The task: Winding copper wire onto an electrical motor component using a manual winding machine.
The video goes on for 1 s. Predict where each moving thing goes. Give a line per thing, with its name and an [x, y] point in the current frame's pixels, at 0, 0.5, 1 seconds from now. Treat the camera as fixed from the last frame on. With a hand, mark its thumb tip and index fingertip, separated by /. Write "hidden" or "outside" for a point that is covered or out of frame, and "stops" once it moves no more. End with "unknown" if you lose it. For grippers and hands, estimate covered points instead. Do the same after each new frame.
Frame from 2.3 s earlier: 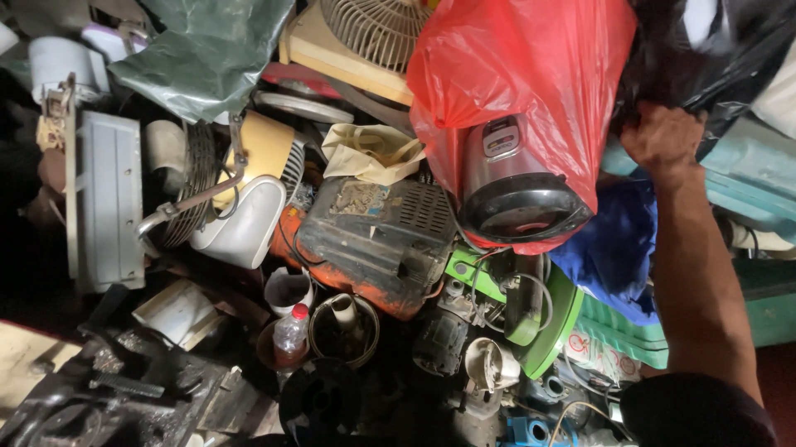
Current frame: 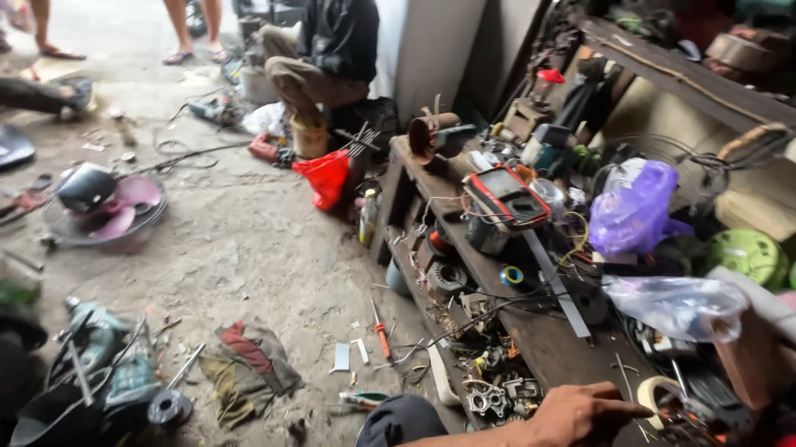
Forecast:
left hand: [614, 421]/[643, 416] [617, 415]/[639, 407] [605, 438]/[631, 408]

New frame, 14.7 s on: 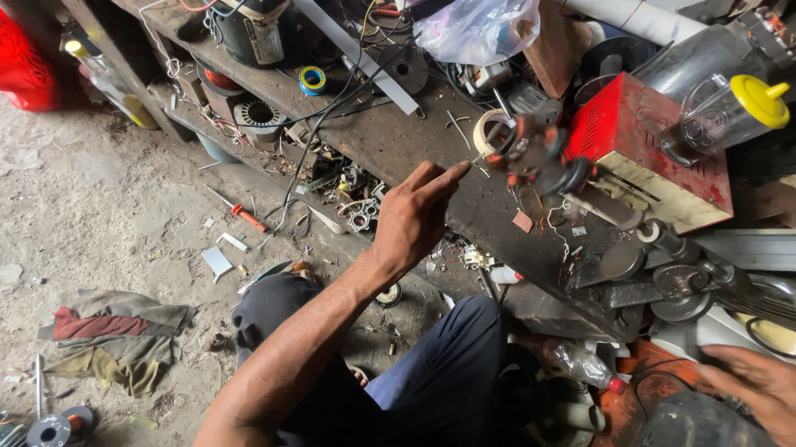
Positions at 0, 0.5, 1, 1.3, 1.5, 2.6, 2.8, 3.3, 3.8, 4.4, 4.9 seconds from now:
right hand: [711, 373]/[705, 344] [691, 322]/[703, 313] [770, 312]/[776, 295] [668, 336]/[668, 338] [718, 373]/[712, 346] [726, 302]/[730, 294] [674, 339]/[679, 326] [732, 295]/[737, 286] [771, 348]/[765, 327] [720, 365]/[714, 341] [684, 326]/[686, 310]

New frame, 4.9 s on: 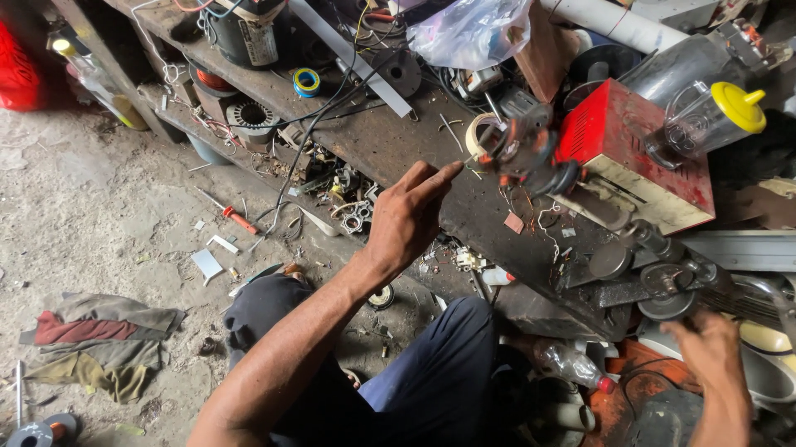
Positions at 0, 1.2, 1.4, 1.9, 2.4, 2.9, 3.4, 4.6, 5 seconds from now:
right hand: [672, 326]/[673, 310] [736, 301]/[747, 274] [669, 319]/[675, 321] [738, 305]/[748, 275] [726, 365]/[723, 343] [663, 337]/[665, 326] [720, 297]/[721, 284] [762, 349]/[754, 326] [671, 330]/[671, 314]

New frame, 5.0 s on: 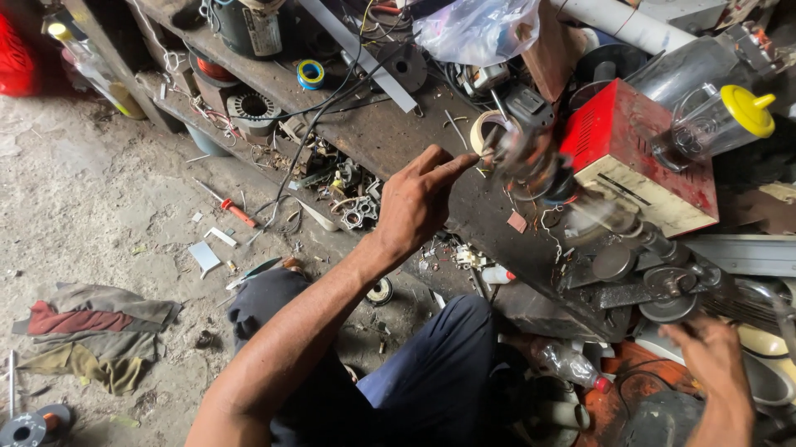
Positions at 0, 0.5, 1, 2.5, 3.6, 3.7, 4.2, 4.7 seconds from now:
right hand: [669, 330]/[669, 314] [740, 303]/[750, 278] [737, 363]/[727, 344] [763, 338]/[754, 322] [671, 329]/[672, 320] [676, 356]/[672, 343] [698, 311]/[703, 291] [765, 327]/[766, 304]

